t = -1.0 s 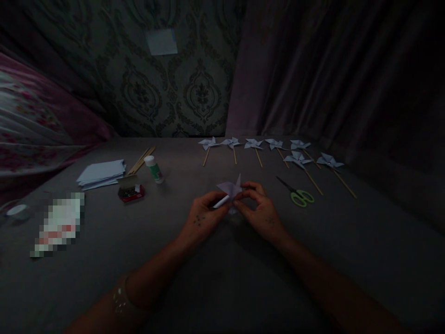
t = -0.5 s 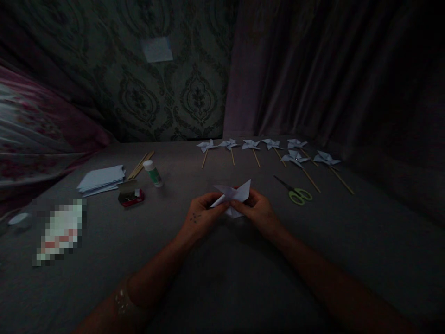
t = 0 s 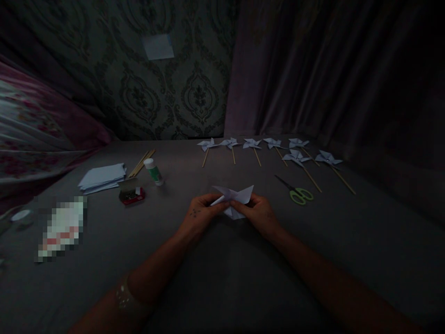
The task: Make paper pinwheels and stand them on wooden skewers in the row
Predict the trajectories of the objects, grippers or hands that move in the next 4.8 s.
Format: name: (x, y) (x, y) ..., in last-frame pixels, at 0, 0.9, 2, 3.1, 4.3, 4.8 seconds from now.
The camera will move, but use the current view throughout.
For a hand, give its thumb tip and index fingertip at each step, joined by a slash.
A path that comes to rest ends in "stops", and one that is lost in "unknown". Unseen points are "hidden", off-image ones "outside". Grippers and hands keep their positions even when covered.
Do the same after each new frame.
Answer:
white paper pinwheel: (232, 200) (230, 204) (230, 205) (232, 202) (245, 185) (242, 186)
left hand: (232, 204)/(231, 199) (230, 207)/(228, 203) (231, 207)/(228, 204) (225, 207)/(226, 195) (136, 169)/(137, 168) (147, 164)/(144, 162)
right hand: (230, 202)/(231, 199) (228, 205)/(231, 203) (228, 205)/(230, 203) (238, 201)/(237, 200) (241, 188)/(245, 188) (239, 188)/(241, 190)

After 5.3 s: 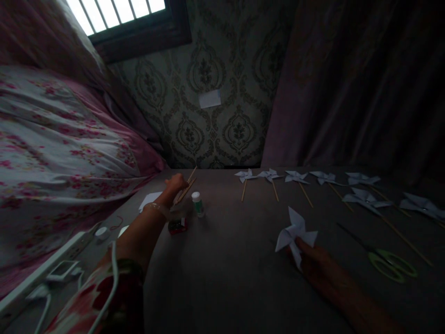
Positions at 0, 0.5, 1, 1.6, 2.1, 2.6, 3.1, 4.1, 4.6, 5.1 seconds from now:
white paper pinwheel: (295, 237) (296, 240) (308, 214) (307, 219) (315, 229) (312, 231) (312, 230) (310, 229) (308, 222) (281, 202)
wooden skewer: (187, 183) (198, 172) (254, 233) (272, 252) (282, 262) (282, 263) (282, 265) (281, 263) (276, 258) (263, 253)
left hand: (188, 185)/(185, 182) (203, 179)/(203, 175) (260, 242)/(255, 235) (277, 276)/(273, 264) (286, 289)/(283, 282) (283, 287)/(283, 282) (284, 287)/(282, 281) (283, 285)/(282, 280) (273, 276)/(280, 270) (268, 266)/(267, 260)
right hand: (293, 238)/(291, 240) (296, 245)/(292, 240) (309, 219)/(308, 217) (309, 213)/(299, 209) (304, 213)/(304, 222) (306, 215)/(302, 221) (304, 214)/(301, 222) (306, 219)/(303, 217) (303, 219)/(298, 213) (280, 205)/(279, 201)

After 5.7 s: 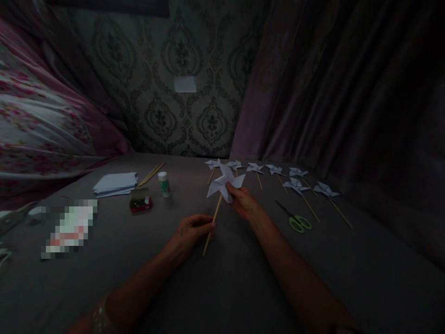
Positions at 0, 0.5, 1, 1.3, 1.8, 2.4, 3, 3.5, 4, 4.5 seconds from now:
white paper pinwheel: (225, 184) (226, 190) (227, 192) (224, 185) (236, 170) (241, 168) stops
wooden skewer: (213, 221) (214, 226) (216, 226) (213, 224) (231, 190) (234, 187) (235, 195) stops
left hand: (218, 225)/(214, 222) (220, 229)/(217, 226) (221, 228)/(218, 226) (221, 191)/(216, 189) (238, 178)/(235, 175) (241, 176)/(239, 178) (243, 179)/(239, 177) (242, 180)/(236, 181) (243, 178)/(241, 177) (241, 178)/(237, 181)
right hand: (225, 183)/(225, 184) (223, 191)/(225, 192) (223, 192)/(226, 193) (219, 185)/(222, 185) (232, 173)/(233, 173) (237, 172)/(238, 174) (239, 174)/(241, 177) stops

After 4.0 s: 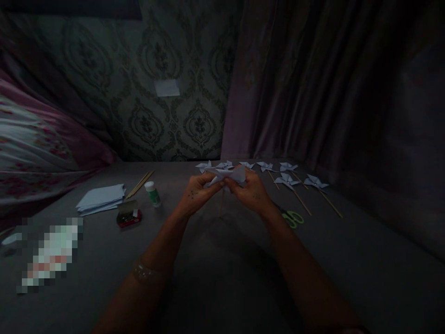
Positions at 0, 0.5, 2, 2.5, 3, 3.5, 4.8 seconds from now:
white paper pinwheel: (228, 176) (226, 175) (225, 204) (218, 206) (219, 214) stops
wooden skewer: (223, 199) (221, 197) (214, 243) (212, 245) stops
left hand: (228, 182)/(227, 181) (226, 183)/(224, 185) (225, 234)/(222, 237) (218, 234)/(213, 244) (215, 226)/(205, 235) (211, 219)/(215, 206) (217, 217)/(214, 208)
right hand: (225, 177)/(228, 182) (224, 177)/(228, 183) (224, 192)/(223, 205) (232, 205)/(232, 213) (229, 213)/(226, 213) (217, 221)/(222, 222) (230, 218)/(229, 219)

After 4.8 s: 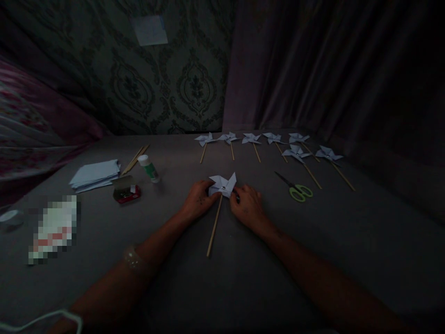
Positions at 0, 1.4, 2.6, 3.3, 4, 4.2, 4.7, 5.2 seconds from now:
white paper pinwheel: (223, 186) (224, 189) (224, 189) (222, 189) (214, 185) (218, 165) (215, 116) (222, 122)
wooden skewer: (216, 223) (216, 223) (216, 223) (216, 223) (212, 216) (214, 196) (211, 158) (214, 160)
left hand: (220, 193)/(216, 184) (218, 194)/(219, 186) (219, 194)/(220, 186) (209, 188)/(204, 177) (201, 185)/(203, 181) (205, 182)/(205, 181) (210, 187)/(213, 182) (211, 188)/(213, 185)
right hand: (233, 194)/(232, 195) (233, 189)/(231, 187) (231, 189)/(223, 183) (238, 188)/(235, 185) (211, 211)/(213, 213) (212, 190)/(216, 197) (208, 159)/(210, 165) (250, 129)/(242, 122)

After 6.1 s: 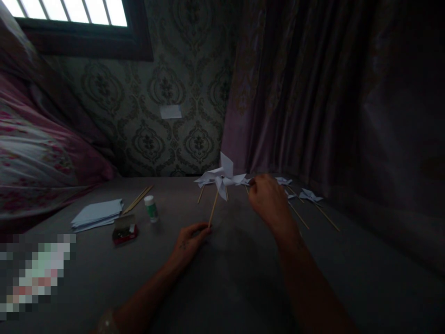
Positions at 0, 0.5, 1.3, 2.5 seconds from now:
right hand: (254, 189)/(247, 183) (258, 185)/(249, 173) (248, 205)/(237, 205) (289, 232)/(290, 229)

